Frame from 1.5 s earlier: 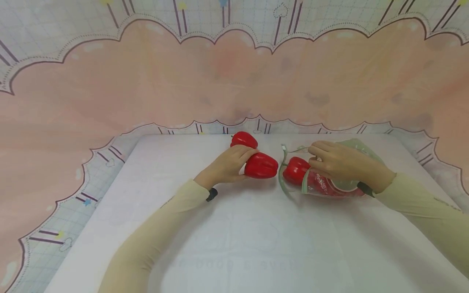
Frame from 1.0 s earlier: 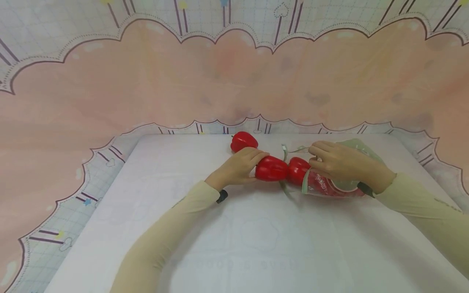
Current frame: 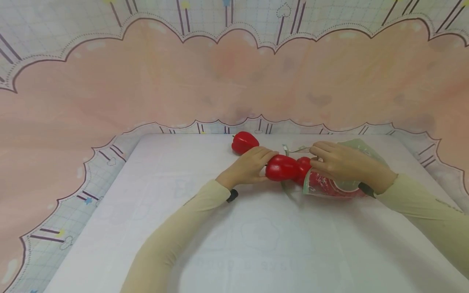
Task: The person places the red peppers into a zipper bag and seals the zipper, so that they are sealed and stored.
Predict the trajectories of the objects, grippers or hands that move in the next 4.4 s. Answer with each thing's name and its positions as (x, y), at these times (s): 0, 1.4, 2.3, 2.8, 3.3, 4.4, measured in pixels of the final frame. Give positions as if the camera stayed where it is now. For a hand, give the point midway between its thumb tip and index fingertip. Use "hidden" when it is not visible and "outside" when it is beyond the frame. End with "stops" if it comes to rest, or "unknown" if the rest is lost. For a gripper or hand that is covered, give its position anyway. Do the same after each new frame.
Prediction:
red bell pepper: (281, 168) (289, 177) (296, 176) (297, 176) (298, 176) (305, 176)
red bell pepper: (305, 169) (310, 167) (314, 164) stops
left hand: (271, 167) (278, 175) (286, 174) (282, 171) (286, 174) (288, 169)

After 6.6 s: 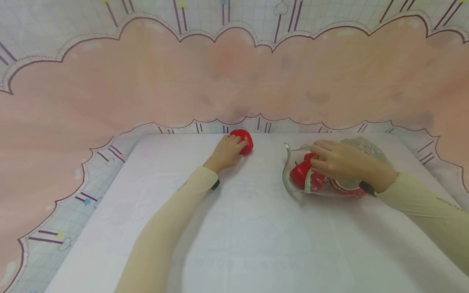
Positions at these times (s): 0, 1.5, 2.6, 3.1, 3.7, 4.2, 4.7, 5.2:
red bell pepper: (241, 142) (236, 142) (239, 142) (239, 145) (242, 154) (249, 165) (265, 174) (276, 175)
left hand: (239, 150) (224, 142) (229, 143) (229, 145) (230, 154) (237, 165) (253, 172) (265, 173)

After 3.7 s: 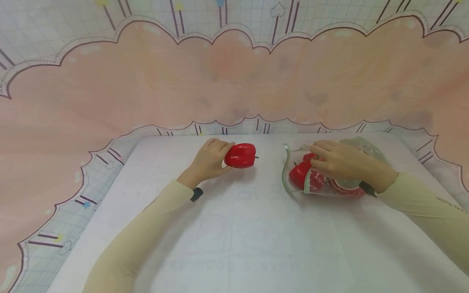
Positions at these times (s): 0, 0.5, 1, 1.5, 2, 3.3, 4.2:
red bell pepper: (240, 155) (248, 166) (264, 175) (275, 175) (280, 174) (294, 170) (299, 171)
left hand: (229, 155) (236, 166) (252, 173) (264, 174) (268, 172) (282, 168) (285, 168)

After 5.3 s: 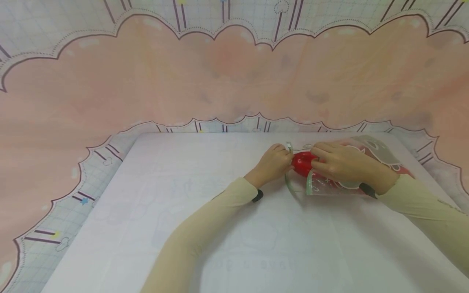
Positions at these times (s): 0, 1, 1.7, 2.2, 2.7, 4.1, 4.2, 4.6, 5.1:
red bell pepper: (305, 164) (309, 173) (316, 181) (315, 182) (313, 184) hidden hidden hidden (313, 207)
clear zipper bag with green cartoon print: (350, 168) (352, 168) (353, 169) (354, 170) (352, 169) (349, 176) (349, 176) (343, 177) (340, 179)
left hand: (288, 162) (291, 171) (295, 178) (285, 167) (273, 142) (276, 148) (273, 149) (266, 152) (270, 158)
right hand: (311, 170) (314, 170) (311, 170) (310, 169) (307, 178) (297, 206) (297, 208) (290, 209) (287, 170)

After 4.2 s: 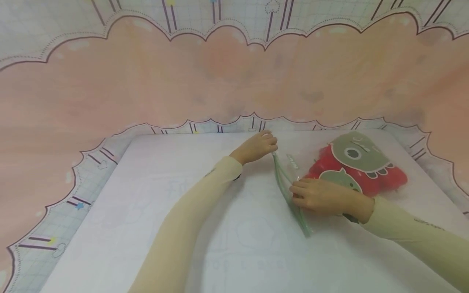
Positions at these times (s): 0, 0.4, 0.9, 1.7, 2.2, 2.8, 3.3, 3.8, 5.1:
red bell pepper: hidden hidden (308, 206) (309, 207) (311, 210) (307, 207) (305, 203) (299, 195) (299, 203)
clear zipper bag with green cartoon print: (343, 174) (337, 175) (334, 178) (335, 178) (334, 178) (331, 176) (330, 175) stops
left hand: (268, 148) (261, 152) (264, 158) (272, 162) (272, 162) (266, 157) (265, 151) (260, 142) (275, 157)
right hand: (292, 208) (285, 209) (281, 170) (280, 171) (284, 170) (282, 170) (282, 171) (282, 178) (283, 178)

